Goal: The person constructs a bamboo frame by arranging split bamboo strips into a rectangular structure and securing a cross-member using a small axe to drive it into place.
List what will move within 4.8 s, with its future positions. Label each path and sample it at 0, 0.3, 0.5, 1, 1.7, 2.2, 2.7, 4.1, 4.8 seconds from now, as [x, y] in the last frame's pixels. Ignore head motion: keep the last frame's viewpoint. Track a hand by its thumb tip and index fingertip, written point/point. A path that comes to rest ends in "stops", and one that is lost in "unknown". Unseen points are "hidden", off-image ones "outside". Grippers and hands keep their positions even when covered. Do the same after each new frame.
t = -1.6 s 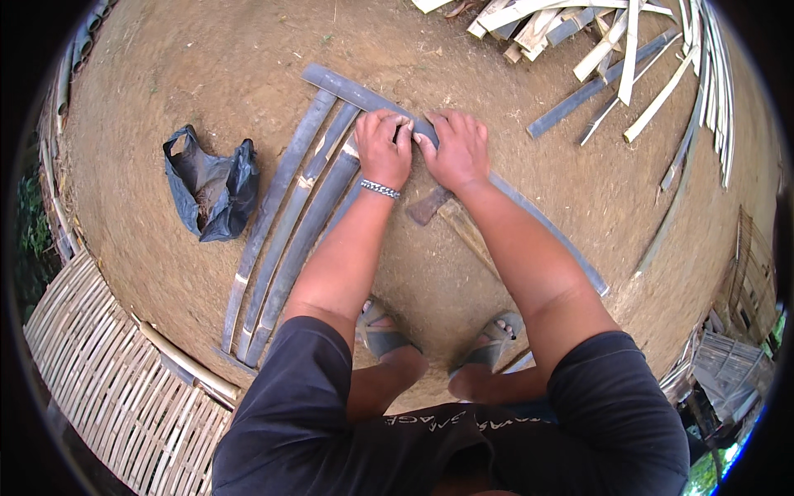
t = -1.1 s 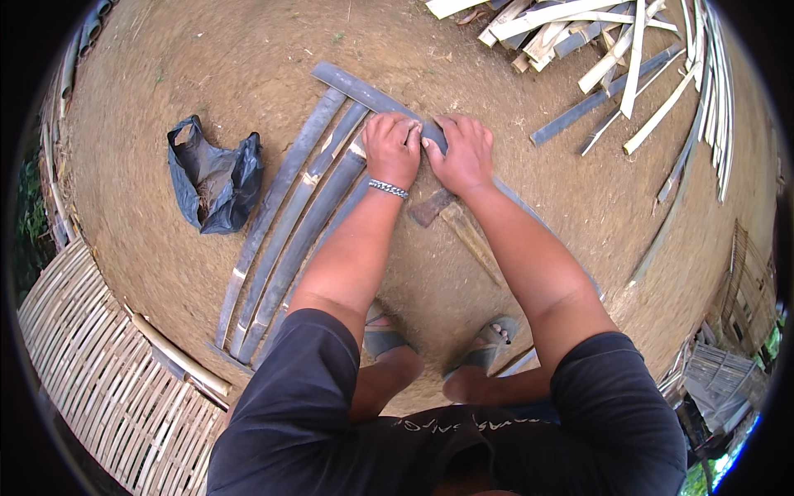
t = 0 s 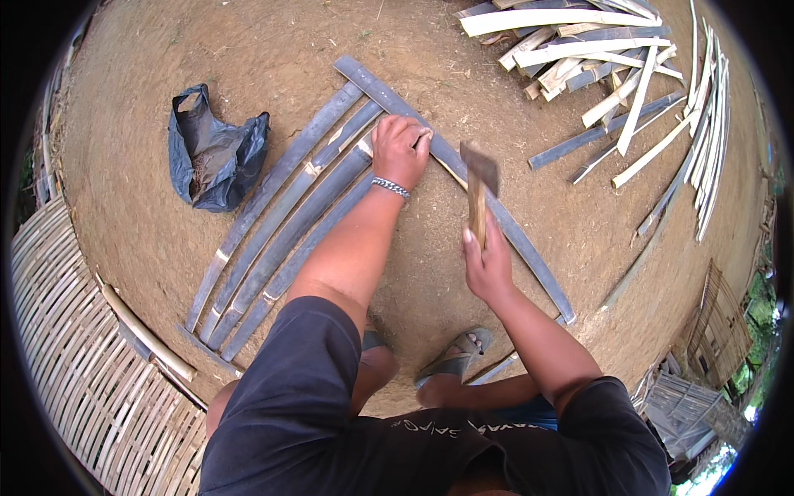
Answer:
small axe with wooden handle: [478, 196] [464, 160] [453, 157] [477, 150] [485, 145] [448, 156] [463, 161] [470, 138] [459, 140]
long grey bamboo cross-member: [464, 171] [450, 158] [468, 178] [461, 172] [458, 170] [470, 174] [452, 162] hidden [456, 167]
left hand: [427, 137]/[425, 133] [427, 136]/[426, 132] [427, 137]/[425, 133] [418, 139]/[423, 131] [449, 160]/[388, 100] stops
right hand: [461, 236]/[472, 207] [456, 197]/[466, 168] [455, 198]/[465, 169] [469, 186]/[483, 161] [467, 169]/[481, 154] [455, 197]/[465, 171] [457, 198]/[467, 171] [467, 181]/[479, 170] [466, 184]/[477, 173]

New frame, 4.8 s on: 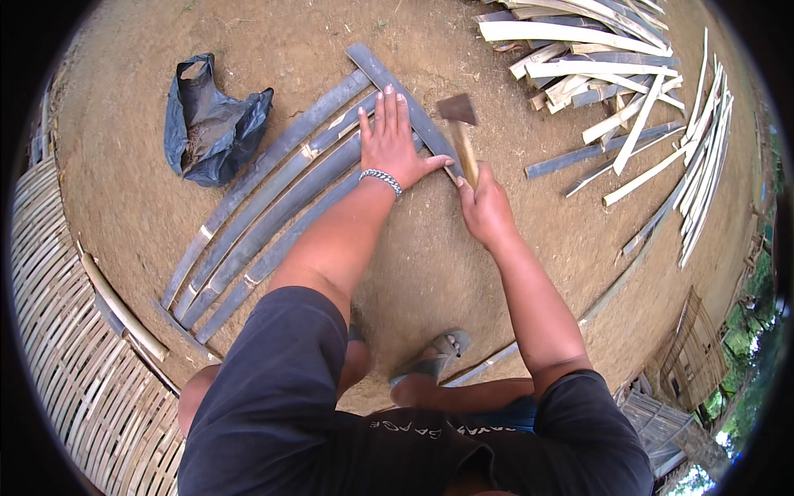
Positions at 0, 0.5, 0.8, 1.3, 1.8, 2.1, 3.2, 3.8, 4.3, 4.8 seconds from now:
small axe with wooden handle: [463, 140] [486, 199] [442, 246] [437, 262] [438, 265] [448, 277] stops
grey and cream split bamboo strip: [577, 32] [577, 32] [577, 32] [577, 32] [577, 32] [608, 39] [645, 67] [656, 34] [656, 34] hidden
long grey bamboo cross-member: [453, 167] [473, 191] stops
left hand: [447, 159]/[398, 95] [405, 184]/[377, 107] [278, 272]/[280, 226] [266, 201]/[259, 185] [416, 142]/[421, 120] [496, 40]/[505, 23] [543, 91]/[542, 95] [381, 179]/[384, 138] [336, 241]/[343, 208] [379, 293]/[378, 262]
right hand: [461, 185]/[473, 176] [471, 230]/[483, 213] [456, 270]/[460, 248] [461, 288]/[462, 265] [450, 307]/[459, 279] [436, 330]/[452, 306] [444, 289]/[458, 269] [508, 315]/[515, 290] [595, 307]/[593, 287] [579, 220]/[572, 197]

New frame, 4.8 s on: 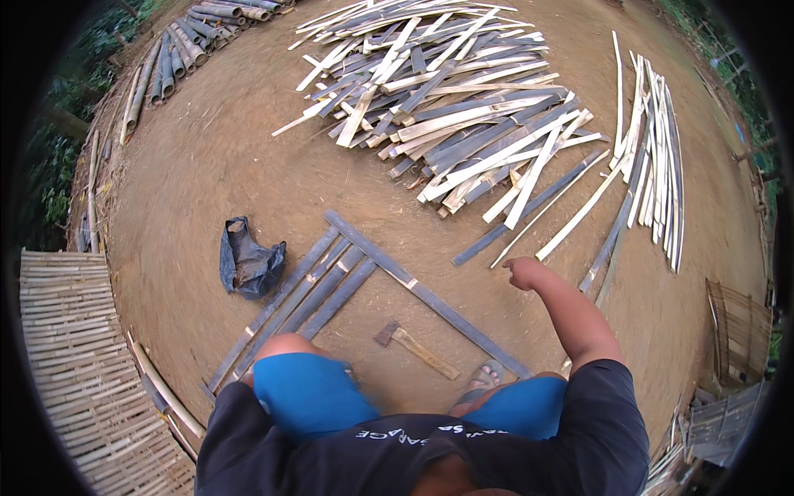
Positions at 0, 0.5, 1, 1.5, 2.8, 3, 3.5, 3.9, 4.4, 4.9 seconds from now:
brownish split bamboo strip: hidden hidden hidden hidden [475, 117] [473, 122] [538, 168] [556, 149] [567, 168] [562, 172]
left hand: [374, 373]/[372, 353] [407, 419]/[400, 401] [313, 441]/[299, 427] [369, 427]/[351, 395] [367, 441]/[346, 413] [365, 443]/[347, 414] [356, 426]/[340, 396] [358, 409]/[345, 376] [352, 389]/[344, 360] [355, 388]/[346, 358]
right hand: [515, 280]/[506, 266] [515, 289]/[513, 278] [477, 261]/[474, 248] [446, 208]/[445, 205] [412, 141]/[404, 124] [422, 145]/[415, 135] [492, 201]/[487, 193] [532, 208]/[541, 194] [553, 225]/[563, 222] [538, 234]/[546, 228]

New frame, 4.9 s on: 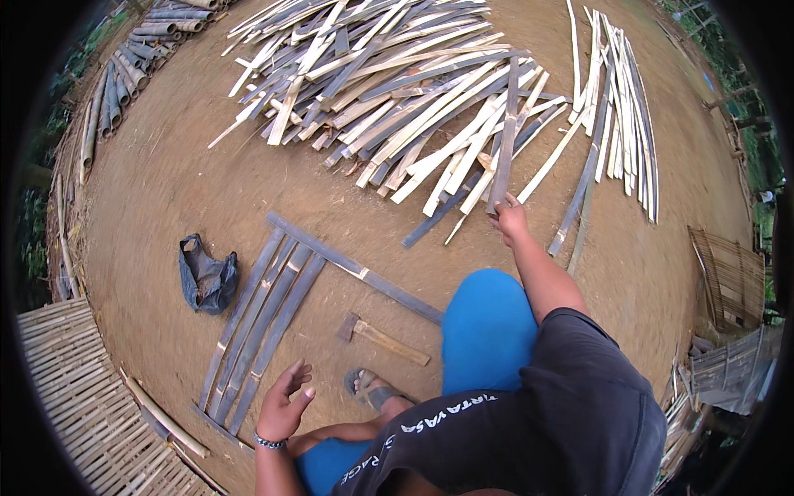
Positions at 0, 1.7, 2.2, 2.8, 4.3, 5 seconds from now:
dark bamboo slat with pale node: hidden hidden hidden hidden [396, 173] [377, 212]
left hand: [312, 392]/[301, 362] [323, 425]/[305, 395] [325, 428]/[306, 398] [322, 429]/[304, 400] [311, 400]/[302, 375] [348, 269]/[340, 261]
right hand: [493, 201]/[502, 194] [407, 189]/[406, 175] [369, 186]/[362, 176] [394, 186]/[392, 182] [358, 255]/[361, 254] [327, 330]/[326, 327]

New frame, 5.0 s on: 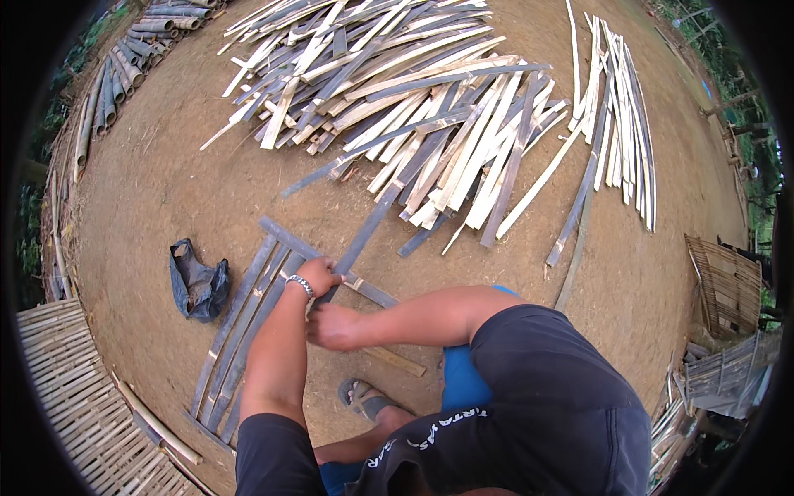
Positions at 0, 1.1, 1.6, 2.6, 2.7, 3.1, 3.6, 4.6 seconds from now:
dark bamboo slat with pale node: [375, 221] [107, 416] [262, 387] [290, 373] [288, 372] [288, 362] [289, 355] [283, 362]
right hand: [321, 341]/[321, 338] [171, 415]/[147, 393] [373, 351]/[363, 331] [401, 299]/[386, 266] [402, 299]/[387, 265] [403, 294]/[386, 262] [403, 292]/[386, 261] [377, 290]/[374, 259]

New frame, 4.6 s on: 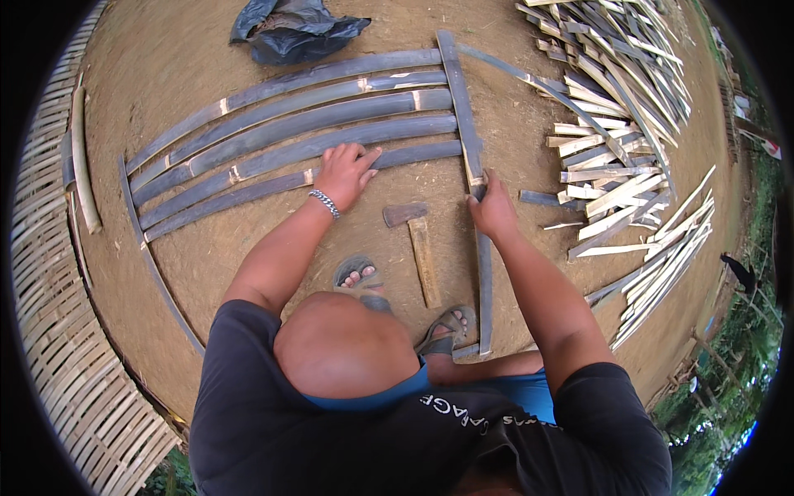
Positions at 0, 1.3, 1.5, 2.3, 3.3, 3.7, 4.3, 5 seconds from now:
black plastic bag of nails: [298, 27] [298, 27] [298, 27] [298, 27] [298, 27] [298, 27] [298, 27] [282, 38]
long grey bamboo cross-member: [476, 181] [475, 159] [476, 158] [476, 157] [477, 158] [481, 156] [475, 159] [474, 151]
left hand: [373, 174]/[378, 151] [359, 176]/[365, 152] [359, 176]/[364, 153] [358, 177]/[363, 153] [357, 178]/[361, 153] [361, 179]/[364, 153] [351, 38]/[352, 16] [289, 81]/[296, 69]
right hand: [470, 198]/[491, 171] [457, 154]/[473, 143] [458, 155]/[474, 143] [458, 157]/[474, 143] [460, 160]/[475, 147] [459, 162]/[475, 148] [456, 165]/[474, 148] [460, 170]/[476, 149]

